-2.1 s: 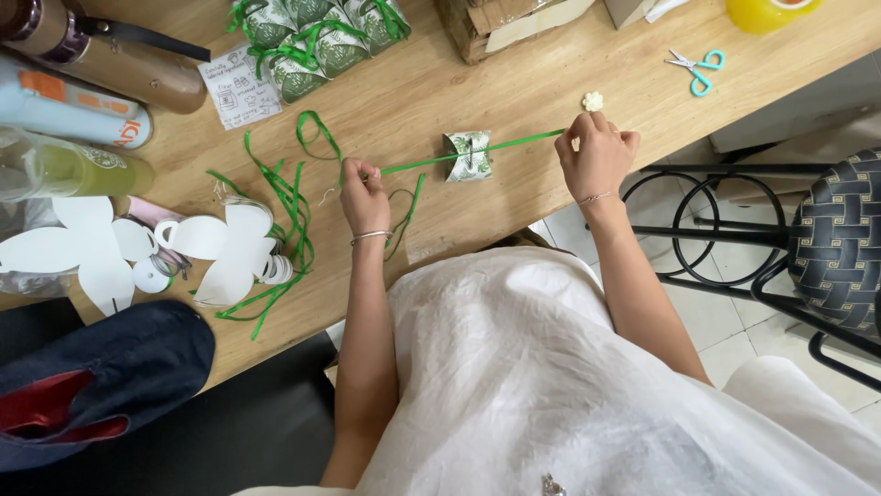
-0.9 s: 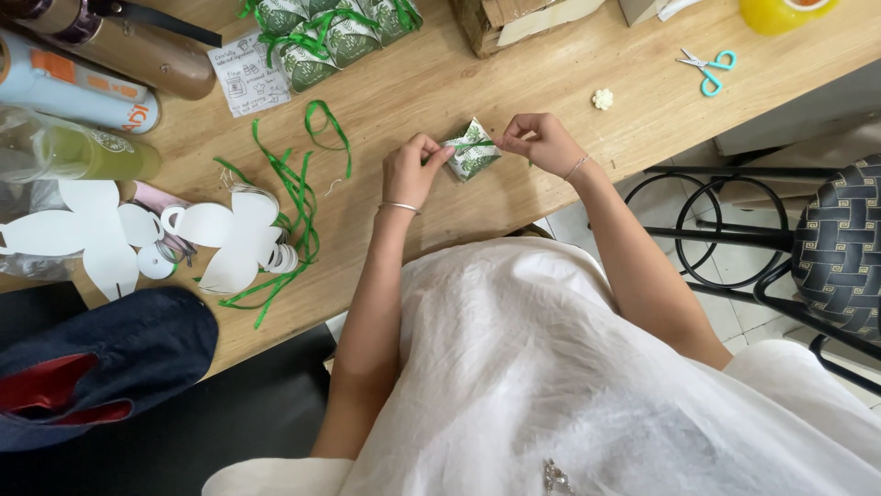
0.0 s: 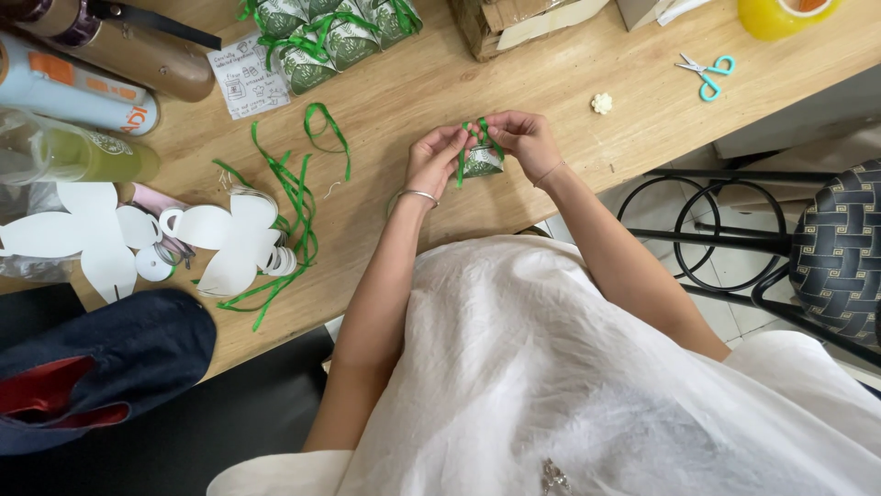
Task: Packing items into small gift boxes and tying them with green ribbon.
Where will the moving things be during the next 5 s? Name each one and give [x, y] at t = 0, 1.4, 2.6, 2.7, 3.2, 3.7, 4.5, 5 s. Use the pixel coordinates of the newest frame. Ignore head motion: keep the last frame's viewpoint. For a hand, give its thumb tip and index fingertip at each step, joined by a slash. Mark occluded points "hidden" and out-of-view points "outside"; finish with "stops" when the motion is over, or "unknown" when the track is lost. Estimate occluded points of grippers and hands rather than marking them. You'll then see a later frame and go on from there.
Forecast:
green and white gift box: [480, 156] [475, 160] [484, 162] [484, 163] [484, 159] [479, 162] [425, 131] [327, 123]
green ribbon: [475, 135] [475, 136] [484, 150] [486, 149] [485, 149] [477, 157] [417, 126] [314, 114]
green ribbon: [325, 131] [325, 131] [325, 131] [325, 131] [325, 131] [325, 131] [322, 131] [352, 218]
left hand: [463, 134]/[468, 129] [478, 138]/[464, 134] [474, 155]/[479, 160] [476, 156]/[479, 160] [469, 156]/[463, 149] [469, 173]/[453, 158] [356, 170]/[356, 158] [369, 248]/[375, 241]
right hand: [492, 128]/[483, 123] [481, 148]/[489, 136] [498, 155]/[498, 155] [489, 159]/[490, 159] [507, 148]/[509, 148] [501, 154]/[507, 141] [443, 126]/[435, 118] [337, 105]/[323, 98]

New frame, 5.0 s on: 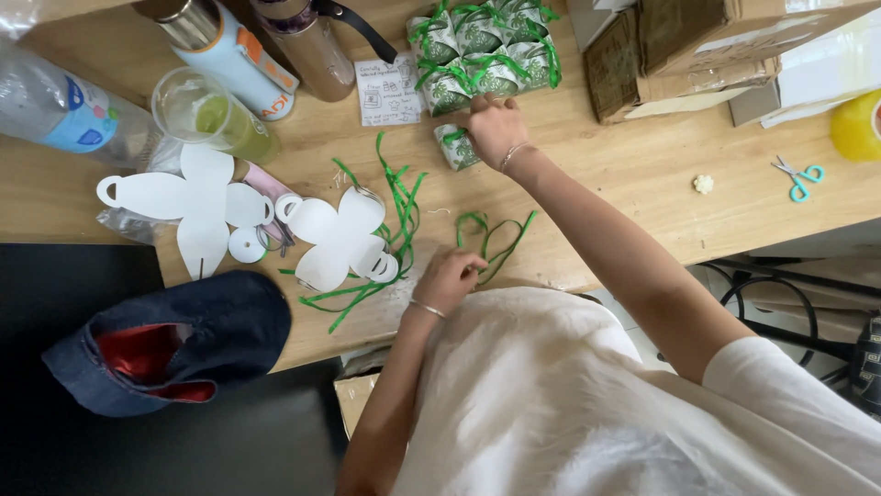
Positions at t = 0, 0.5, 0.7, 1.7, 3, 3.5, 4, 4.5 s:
green and white gift box: [458, 145] [451, 128] [465, 120] stops
green ribbon: [456, 135] [449, 114] [465, 108] stops
green ribbon: [471, 237] [443, 268] [451, 257] [477, 218] [498, 217] stops
printed translucent paper sachet: [390, 91] [390, 91] [390, 91] [392, 82] [595, 236] [662, 253] [744, 226] [769, 253]
left hand: [473, 269]/[479, 263] [430, 274]/[431, 262] [452, 258]/[452, 246] [392, 120]/[395, 103] [577, 249]/[566, 247] [621, 257]/[629, 253] [738, 238]/[715, 169] [703, 200]/[691, 202]
right hand: [471, 130]/[459, 122] [459, 161]/[447, 120] [444, 247]/[430, 228] [483, 230]/[483, 209] [580, 223]/[575, 209] [654, 216]/[639, 225] [699, 223]/[700, 217] [748, 243]/[761, 217]

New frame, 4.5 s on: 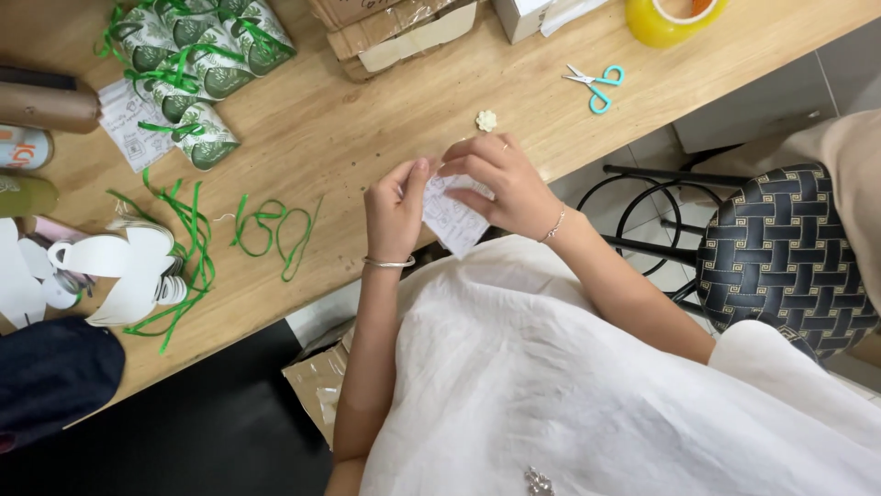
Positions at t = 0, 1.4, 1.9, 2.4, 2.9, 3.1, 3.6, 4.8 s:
printed translucent paper sachet: [454, 212] [445, 207] [449, 202] [454, 196] [420, 191] [416, 186] [433, 169] [427, 154]
small cream flower-shaped piece: [486, 121] [486, 121] [486, 121] [486, 121] [480, 113] [471, 116] [449, 147] [433, 131]
left hand: [422, 162]/[427, 164] [425, 162]/[441, 163] [456, 179]/[466, 154] [476, 245]/[444, 138] [451, 215]/[388, 138] [445, 211]/[383, 135] [451, 197]/[407, 118] [436, 169]/[420, 144]
right hand: [453, 202]/[443, 176] [441, 217]/[450, 202] [462, 231]/[453, 219] [471, 236]/[445, 234] [476, 128]/[482, 98] [464, 128]/[475, 109] [459, 157]/[452, 142] [454, 149]/[445, 142]

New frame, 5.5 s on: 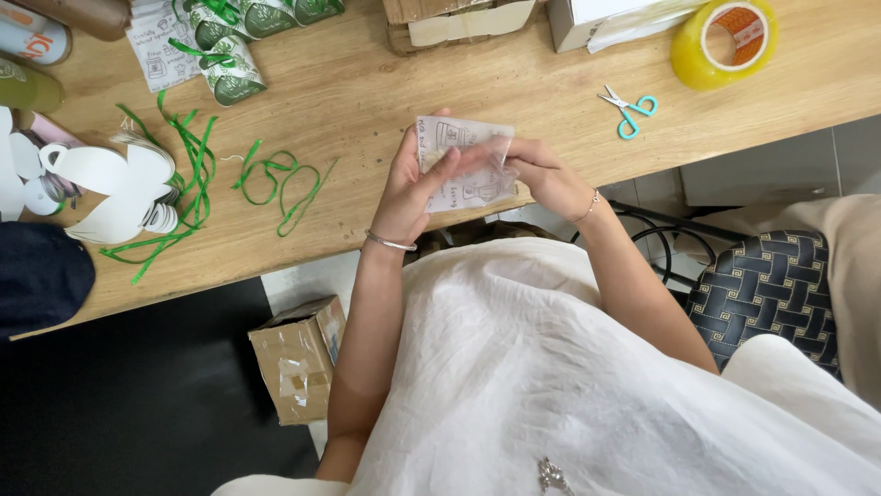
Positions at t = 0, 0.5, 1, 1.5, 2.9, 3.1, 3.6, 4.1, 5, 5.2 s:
printed translucent paper sachet: [465, 163] [463, 146] [492, 171] [438, 129] [355, 194] [355, 198] [344, 175] [363, 179] [372, 181] [382, 184]
small cream flower-shaped piece: [435, 161] [441, 164] [494, 201] [433, 151] hidden hidden hidden hidden hidden hidden
green and white gift box: [120, 187] [120, 187] [120, 187] [120, 187] [120, 187] [120, 187] [120, 187] [139, 183] [161, 184] [120, 181]
left hand: [462, 163]/[444, 110] [433, 137]/[433, 125] [473, 153]/[476, 131] [423, 134]/[414, 117] [324, 208]/[309, 200] [343, 217]/[321, 185] [327, 201]/[307, 166] [230, 204]/[222, 190] [186, 189]/[181, 194] [96, 172]/[92, 181]
right hand: [506, 168]/[478, 152] [526, 142]/[536, 114] [525, 115]/[543, 96] [461, 121]/[464, 118] [385, 162]/[391, 170] [382, 168]/[390, 161] [359, 171]/[352, 168] [369, 170]/[364, 169] [375, 173]/[373, 169] [385, 174]/[382, 171]

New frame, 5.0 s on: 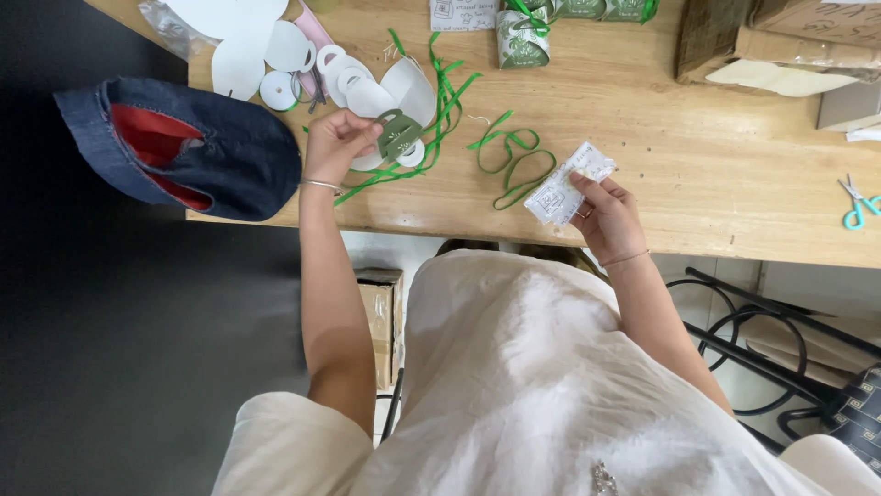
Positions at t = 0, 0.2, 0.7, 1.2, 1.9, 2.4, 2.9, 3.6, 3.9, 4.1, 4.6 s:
printed translucent paper sachet: [570, 185] [579, 191] [678, 187] [579, 212] [578, 209] [586, 161] hidden hidden hidden hidden hidden
green and white gift box: [390, 117] [378, 103] [590, 165] [585, 221] [584, 208] [600, 162] [601, 153] [609, 148] [596, 152] [599, 157] [615, 148]
left hand: [377, 127]/[370, 131] [332, 83]/[323, 91] [571, 200]/[581, 193] [546, 259]/[562, 250] [554, 238]/[575, 231] [571, 189]/[582, 181] [584, 175]/[576, 156] [579, 158]/[579, 109] [567, 139]/[565, 119] [589, 143]/[581, 132] [591, 148]/[586, 142]
right hand: [580, 178]/[574, 174] [590, 183]/[583, 179] [697, 189]/[684, 186] [578, 212]/[588, 208] [590, 194]/[612, 179] [611, 139]/[618, 129] [606, 161]/[610, 145] [617, 155]/[611, 147] [611, 164]/[603, 150] [598, 159]/[595, 146] [614, 157]/[611, 123]

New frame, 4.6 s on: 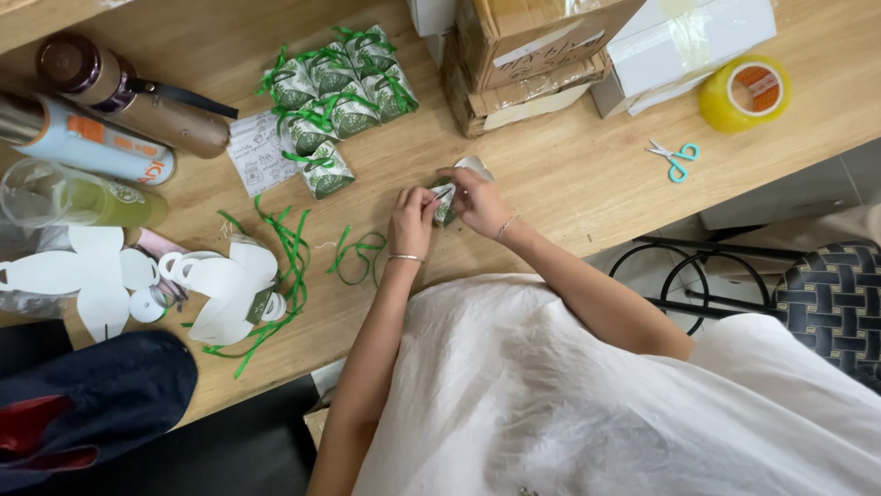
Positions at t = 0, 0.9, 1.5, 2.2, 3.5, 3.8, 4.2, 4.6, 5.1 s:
green ribbon: [354, 256] [354, 256] [354, 256] [354, 256] [316, 237] [298, 210] [391, 223] [440, 227] [466, 233]
green and white gift box: [447, 198] [457, 195] [455, 195] [450, 199] [433, 183] [413, 192] stops
left hand: [437, 201]/[430, 199] [450, 194]/[441, 191] [450, 193]/[444, 189] [446, 195]/[436, 182] [330, 219]/[325, 225] [346, 185]/[343, 180] [424, 217]/[423, 214] [460, 234]/[455, 231] [376, 238]/[369, 221]
right hand: [459, 199]/[440, 175] [463, 191]/[461, 184] [472, 193]/[462, 180] [450, 191]/[443, 182] [435, 180]/[438, 168] [390, 189]/[391, 176] [445, 175]/[433, 170] [475, 186]/[467, 182] [537, 169]/[539, 171]

